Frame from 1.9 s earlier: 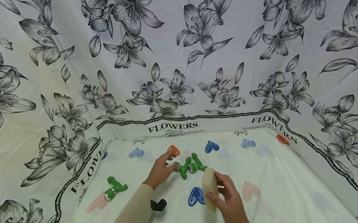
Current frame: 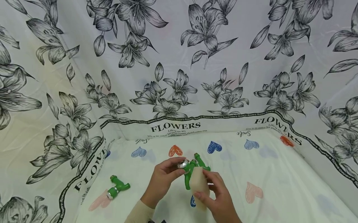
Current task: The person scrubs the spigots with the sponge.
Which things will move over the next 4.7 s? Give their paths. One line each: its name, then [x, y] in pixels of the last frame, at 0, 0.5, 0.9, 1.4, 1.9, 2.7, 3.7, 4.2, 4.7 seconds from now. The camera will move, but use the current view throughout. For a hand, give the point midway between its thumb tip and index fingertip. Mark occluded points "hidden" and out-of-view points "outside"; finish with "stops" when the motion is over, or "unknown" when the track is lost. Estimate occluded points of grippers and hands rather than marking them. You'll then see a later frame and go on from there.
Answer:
beige sponge: [199, 185] [203, 185] [209, 180] [208, 181] [198, 191] [199, 189] [207, 182] [199, 189] [199, 190]
green plastic spigot: [189, 170] [192, 176] [195, 180] [193, 181] [191, 170] [190, 174] [193, 182] [190, 177] [187, 175]
left hand: [180, 166] [186, 171] [187, 173] [186, 172] [184, 169] [185, 172] [186, 175] [184, 172] [182, 172]
right hand: [195, 180] [198, 180] [204, 174] [203, 175] [193, 186] [195, 183] [203, 177] [194, 183] [195, 186]

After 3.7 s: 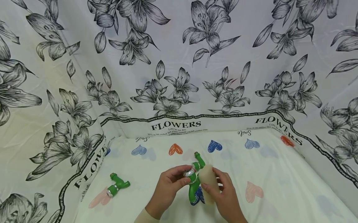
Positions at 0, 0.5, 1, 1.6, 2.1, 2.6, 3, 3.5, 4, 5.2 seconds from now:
beige sponge: [208, 181] [199, 188] [199, 189] [203, 187] [207, 183] [212, 180] [209, 182] [205, 186] [203, 189] [210, 181]
green plastic spigot: [194, 181] [190, 176] [188, 174] [191, 178] [192, 180] [195, 182] [193, 181] [192, 178] [190, 177] [193, 180]
right hand: [204, 176] [195, 182] [195, 185] [199, 182] [201, 178] [208, 174] [204, 176] [200, 181] [198, 184] [205, 175]

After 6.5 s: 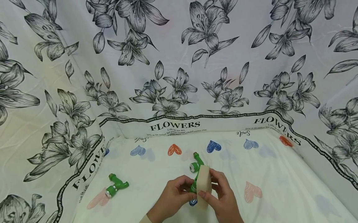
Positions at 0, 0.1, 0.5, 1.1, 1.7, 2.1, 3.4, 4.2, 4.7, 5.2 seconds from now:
beige sponge: [204, 184] [204, 183] [207, 181] [209, 179] [199, 187] [201, 184] [207, 182] [198, 190] [203, 186] [207, 186]
green plastic spigot: [194, 185] [194, 185] [196, 187] [196, 184] [191, 178] [191, 181] [195, 184] [189, 174] [191, 177] [193, 178]
left hand: [192, 191] [193, 192] [192, 194] [191, 191] [188, 186] [188, 189] [191, 191] [188, 182] [189, 185] [191, 186]
right hand: [200, 180] [201, 179] [204, 176] [205, 174] [195, 183] [197, 180] [203, 177] [193, 187] [198, 180] [202, 177]

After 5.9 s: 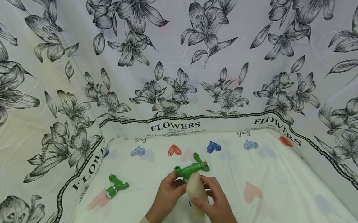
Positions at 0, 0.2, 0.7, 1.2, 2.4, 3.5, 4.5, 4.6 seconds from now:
beige sponge: [197, 191] [196, 192] [203, 187] [203, 188] [204, 185] [196, 193] [204, 187] [203, 187]
green plastic spigot: [187, 172] [187, 172] [192, 176] [193, 176] [194, 178] [187, 173] [190, 175] [189, 175]
right hand: [191, 187] [191, 188] [197, 182] [198, 182] [199, 181] [191, 189] [198, 180] [199, 180]

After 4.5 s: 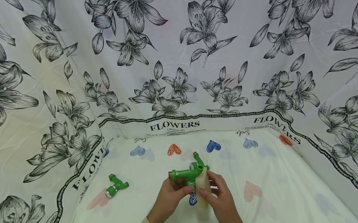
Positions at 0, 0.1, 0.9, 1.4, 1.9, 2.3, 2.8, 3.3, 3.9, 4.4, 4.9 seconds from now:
beige sponge: [203, 186] [203, 186] [197, 190] [201, 183] [196, 185] [203, 179] [200, 183] [197, 185] [204, 179] [202, 181] [196, 185]
green plastic spigot: [189, 175] [189, 174] [184, 171] [183, 175] [181, 174] [184, 175] [184, 173] [182, 172] [184, 176] [184, 175] [182, 172]
left hand: [188, 181] [188, 182] [181, 177] [178, 171] [179, 172] [181, 174] [181, 173] [180, 172] [181, 175] [182, 174] [180, 172]
right hand: [198, 179] [198, 179] [192, 185] [196, 180] [193, 181] [200, 175] [196, 179] [193, 182] [200, 174] [199, 176] [193, 182]

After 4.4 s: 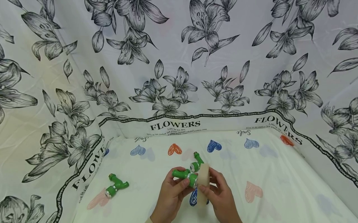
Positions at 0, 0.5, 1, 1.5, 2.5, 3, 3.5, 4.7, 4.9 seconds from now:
beige sponge: [203, 181] [197, 186] [204, 180] [195, 187] [208, 188] [210, 187] [216, 188] [218, 187] [215, 185]
green plastic spigot: [185, 176] [182, 172] [185, 176] [181, 172] [133, 165] [133, 170] stops
left hand: [183, 175] [180, 172] [182, 175] [177, 169] [129, 168] [134, 162] [168, 147] [190, 159] [187, 155]
right hand: [200, 176] [194, 183] [200, 175] [191, 184] [203, 183] [206, 182] [213, 182] [214, 182] [212, 179]

